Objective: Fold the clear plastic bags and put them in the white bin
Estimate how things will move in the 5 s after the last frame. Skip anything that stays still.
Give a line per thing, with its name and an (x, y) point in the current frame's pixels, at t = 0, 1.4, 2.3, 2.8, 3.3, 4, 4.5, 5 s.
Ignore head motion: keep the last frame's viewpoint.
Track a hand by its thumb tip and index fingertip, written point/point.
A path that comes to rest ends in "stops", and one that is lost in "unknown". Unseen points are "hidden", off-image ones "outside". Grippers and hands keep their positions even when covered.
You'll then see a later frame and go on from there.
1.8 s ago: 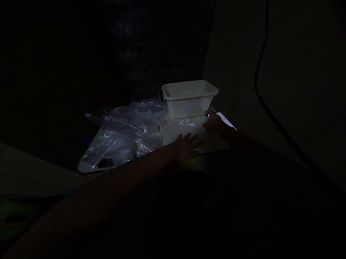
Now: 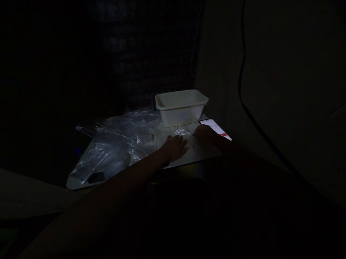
right hand: (193, 134)/(196, 135) (192, 140)/(196, 138) (190, 141)/(196, 141) (189, 147)/(197, 146) unknown

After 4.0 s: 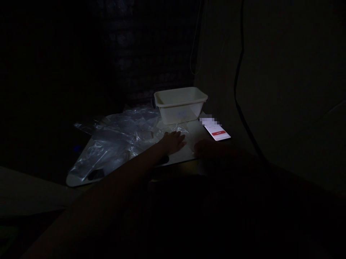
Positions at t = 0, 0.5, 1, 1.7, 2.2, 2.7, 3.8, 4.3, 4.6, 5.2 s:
left hand: (186, 144)/(185, 137) (186, 144)/(185, 137) (187, 144)/(185, 137) (177, 137)/(176, 131) (158, 138)/(153, 140) (161, 132)/(162, 133) (166, 136)/(172, 119) (162, 131)/(159, 114) (162, 135)/(165, 121) (164, 133)/(170, 122)
right hand: (195, 158)/(197, 156) (196, 150)/(200, 154) (196, 160)/(202, 155) (192, 144)/(193, 145) (184, 134)/(178, 134) (182, 136)/(176, 136) stops

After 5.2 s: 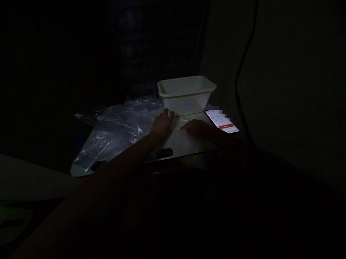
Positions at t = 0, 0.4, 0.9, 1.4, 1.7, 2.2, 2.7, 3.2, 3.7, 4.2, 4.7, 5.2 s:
left hand: (167, 125)/(173, 114) (172, 126)/(169, 103) (166, 126)/(169, 111) (168, 129)/(168, 128) (170, 130)/(172, 126) (169, 131)/(169, 126) (173, 136)/(173, 126) (172, 138)/(173, 128) (173, 139)/(172, 129) unknown
right hand: (187, 129)/(181, 129) (186, 129)/(180, 130) (183, 120)/(179, 121) (178, 116)/(176, 120) (178, 123)/(177, 118) (186, 126)/(183, 119) (186, 127)/(182, 121) (186, 126)/(182, 121) (180, 126)/(174, 124) (178, 130)/(170, 128) stops

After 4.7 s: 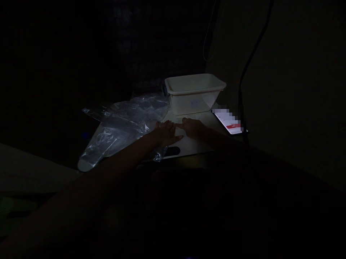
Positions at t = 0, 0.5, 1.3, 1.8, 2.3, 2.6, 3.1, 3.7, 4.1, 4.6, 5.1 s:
left hand: (182, 138)/(177, 127) (181, 139)/(177, 132) (183, 138)/(178, 133) (183, 131)/(174, 134) unknown
right hand: (183, 129)/(176, 126) (183, 129)/(178, 124) (182, 129)/(177, 124) (188, 129)/(180, 127) (188, 132)/(178, 129) (188, 132)/(178, 130) (188, 133)/(177, 130) (197, 124)/(186, 119) (198, 126)/(190, 122) (183, 131)/(180, 123) (189, 127)/(184, 119)

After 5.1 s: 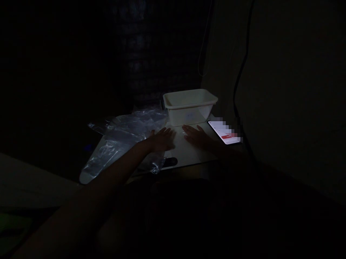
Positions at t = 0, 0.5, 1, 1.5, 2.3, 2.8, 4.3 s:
clear plastic bag: (181, 140) (181, 141) (183, 141) (185, 139) (185, 129) (183, 126) (183, 136)
left hand: (173, 150)/(174, 133) (177, 173)/(186, 150) (183, 162)/(185, 154) (179, 141)/(178, 146) (175, 130)/(175, 136) (172, 139)/(173, 139) (172, 140)/(171, 142)
right hand: (186, 138)/(181, 130) (191, 135)/(188, 127) (192, 137)/(188, 129) (196, 134)/(190, 135) (193, 138)/(191, 135) (194, 133)/(192, 134) unknown

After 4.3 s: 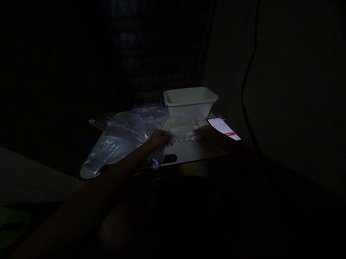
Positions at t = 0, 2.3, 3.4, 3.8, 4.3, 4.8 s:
clear plastic bag: (183, 133) (191, 136) (185, 137) stops
left hand: (172, 137)/(171, 139) (181, 138)/(180, 132) (188, 145)/(179, 135) (187, 144)/(176, 134) (190, 140)/(186, 132) (191, 142)/(179, 131)

